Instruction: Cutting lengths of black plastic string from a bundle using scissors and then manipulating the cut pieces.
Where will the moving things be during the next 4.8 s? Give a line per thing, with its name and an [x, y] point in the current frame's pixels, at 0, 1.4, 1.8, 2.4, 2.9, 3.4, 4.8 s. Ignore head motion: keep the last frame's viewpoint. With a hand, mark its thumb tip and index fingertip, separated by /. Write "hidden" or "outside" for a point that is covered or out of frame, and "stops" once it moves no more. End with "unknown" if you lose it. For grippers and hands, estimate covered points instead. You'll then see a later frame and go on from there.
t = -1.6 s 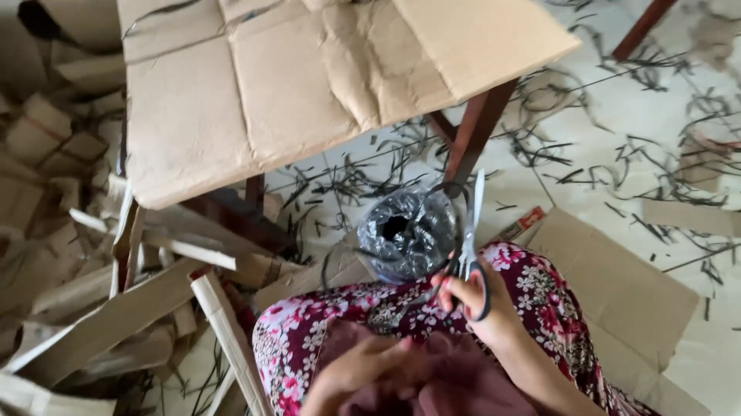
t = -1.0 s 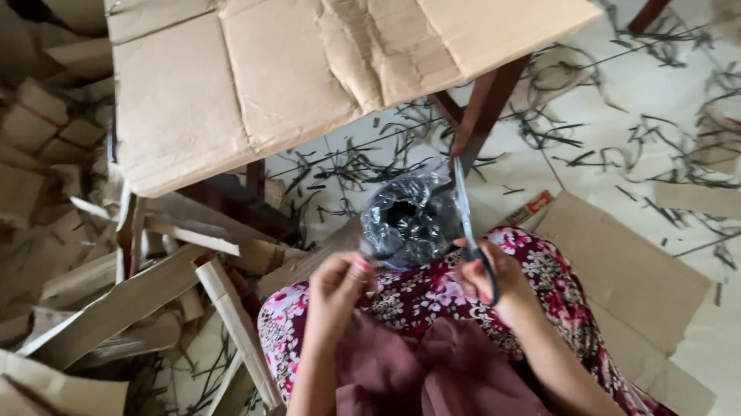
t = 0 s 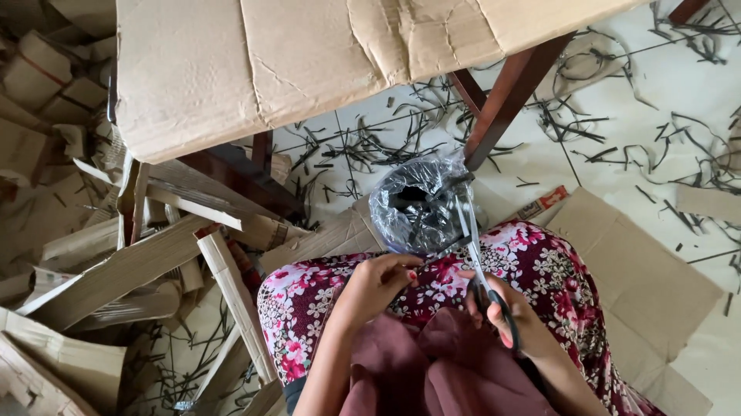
black-handled scissors: [479, 268] [452, 281] [452, 282] [469, 231] [513, 195] [541, 181] [427, 278]
black plastic string: [435, 257] [389, 237] [382, 239] [439, 258] [454, 239] [441, 240] [385, 227]
left hand: [410, 278]/[420, 259] [426, 254]/[403, 201] [422, 255]/[412, 207] [430, 256]/[421, 212] [421, 262]/[435, 255] [362, 279]/[366, 273] [394, 246]/[399, 240]
right hand: [493, 306]/[458, 272] [466, 315]/[440, 295] [467, 322]/[444, 304] [440, 268]/[451, 234] [492, 216]/[507, 191] [538, 211]/[543, 185] [436, 315]/[417, 290]

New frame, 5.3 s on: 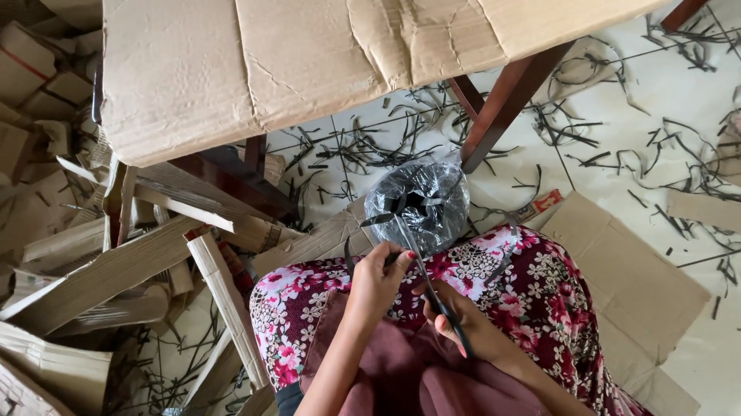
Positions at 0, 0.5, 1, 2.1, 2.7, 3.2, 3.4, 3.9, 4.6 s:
black-handled scissors: [427, 283] [434, 283] [474, 246] [548, 200] [446, 299] [423, 287] [426, 289] stops
black plastic string: [397, 254] [401, 251] [437, 254] [428, 255] [388, 240] [394, 245] [396, 245] stops
left hand: [412, 257]/[407, 260] [415, 253]/[416, 255] [420, 264]/[432, 258] [330, 298]/[334, 290] [363, 269]/[367, 251] [403, 267]/[386, 233] [402, 264]/[382, 234] [404, 262]/[384, 240] [405, 267]/[386, 243]
right hand: [431, 318]/[414, 292] [442, 314]/[417, 302] [448, 268]/[455, 255] [532, 223]/[551, 204] [464, 331]/[432, 305] [433, 317]/[411, 300] [442, 314]/[413, 309] [441, 322]/[422, 314] [446, 323]/[423, 316]

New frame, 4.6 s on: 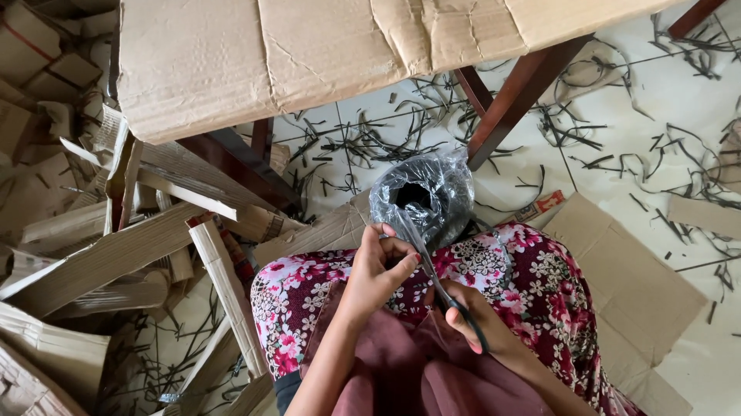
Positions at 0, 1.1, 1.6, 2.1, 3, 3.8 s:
black-handled scissors: [435, 282] [488, 226] [550, 193] [472, 227] [390, 283] [402, 308]
black plastic string: [405, 243] [433, 256] [424, 249] [408, 247] [382, 271] [370, 222]
left hand: [411, 260]/[393, 235] [394, 276]/[397, 276] [328, 279]/[329, 277] [357, 269]/[366, 255] [361, 297]/[369, 281] [338, 243]/[344, 243]
right hand: [451, 315]/[426, 308] [482, 233]/[496, 213] [545, 220]/[555, 198] [488, 239]/[490, 215] [397, 285]/[393, 269] [406, 346]/[393, 319]

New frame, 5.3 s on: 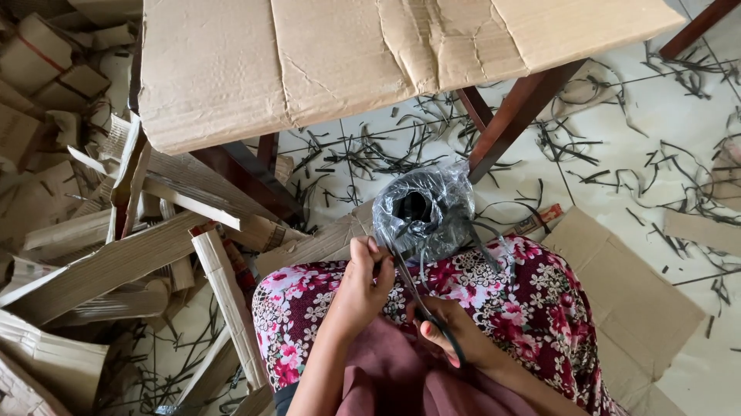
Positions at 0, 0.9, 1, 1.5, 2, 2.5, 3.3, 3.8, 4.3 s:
black-handled scissors: [416, 296] [447, 264] [466, 254] [537, 220] [434, 306] [423, 297] [421, 294] [424, 294] [434, 292]
black plastic string: [391, 245] [420, 280] [427, 267] [427, 252] [385, 245] [395, 248] [393, 254] [396, 258] [402, 259]
left hand: [390, 263]/[380, 254] [404, 284]/[407, 255] [395, 279]/[400, 264] [344, 279]/[344, 273] [358, 266]/[366, 247] [383, 262]/[359, 216] [391, 269]/[363, 213] [401, 273]/[364, 211] [403, 273]/[377, 216]
right hand: [420, 327]/[410, 329] [450, 277]/[450, 260] [459, 264]/[467, 248] [529, 233]/[543, 223] [440, 301]/[420, 303] [438, 337]/[414, 308] [434, 330]/[429, 326] [438, 330]/[415, 318] [440, 317]/[431, 316]

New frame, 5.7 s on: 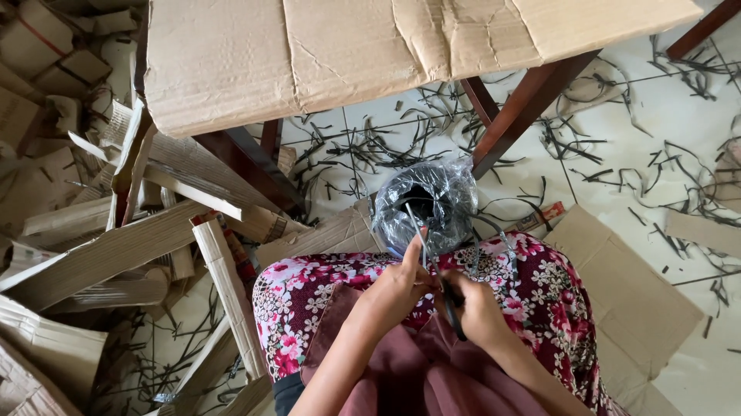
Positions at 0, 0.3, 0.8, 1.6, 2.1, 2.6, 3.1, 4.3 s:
black-handled scissors: [437, 273] [475, 247] [539, 230] [512, 237] [439, 291] [421, 296] [423, 293] [425, 292]
black plastic string: [428, 277] [440, 272] [432, 253] [441, 255] [399, 238] [403, 237] [394, 244] [393, 244]
left hand: [423, 289]/[422, 226] [409, 287]/[412, 279] [370, 280]/[366, 278] [389, 276]/[386, 273] [362, 265]/[376, 248] [380, 259]/[385, 242] [395, 266]/[376, 228] [399, 265]/[374, 243]
right hand: [439, 297]/[434, 277] [461, 269]/[463, 260] [519, 250]/[521, 245] [501, 246]/[503, 248] [430, 296]/[428, 283] [432, 335]/[418, 304] [423, 329]/[416, 296] [444, 316]/[421, 311]

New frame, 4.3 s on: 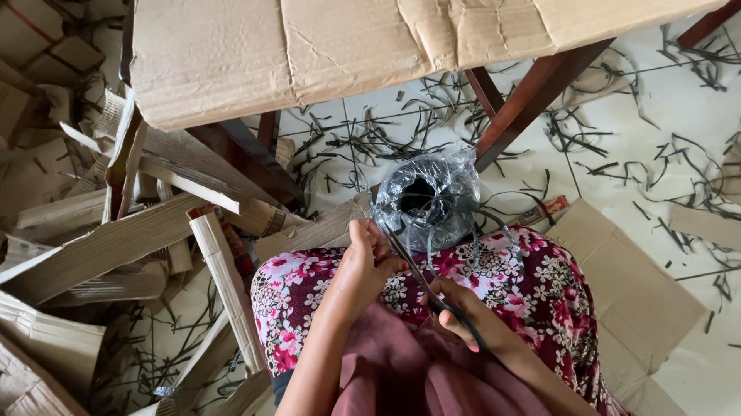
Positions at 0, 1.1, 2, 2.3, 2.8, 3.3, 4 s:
black-handled scissors: [426, 289] [445, 254] [502, 240] [561, 229] [565, 221] [440, 301] [431, 285]
black plastic string: [394, 240] [429, 259] [443, 261] [441, 249] [379, 224] [388, 217] [391, 222]
left hand: [399, 261]/[374, 239] [415, 280]/[415, 259] [420, 265]/[416, 263] [379, 263]/[372, 263] [354, 257]/[361, 248] [377, 251]/[377, 218] [404, 261]/[367, 190]
right hand: [446, 315]/[422, 308] [432, 286]/[448, 256] [466, 265]/[488, 236] [525, 245]/[564, 224] [532, 231]/[574, 220] [439, 332]/[429, 291] [447, 323]/[425, 291]

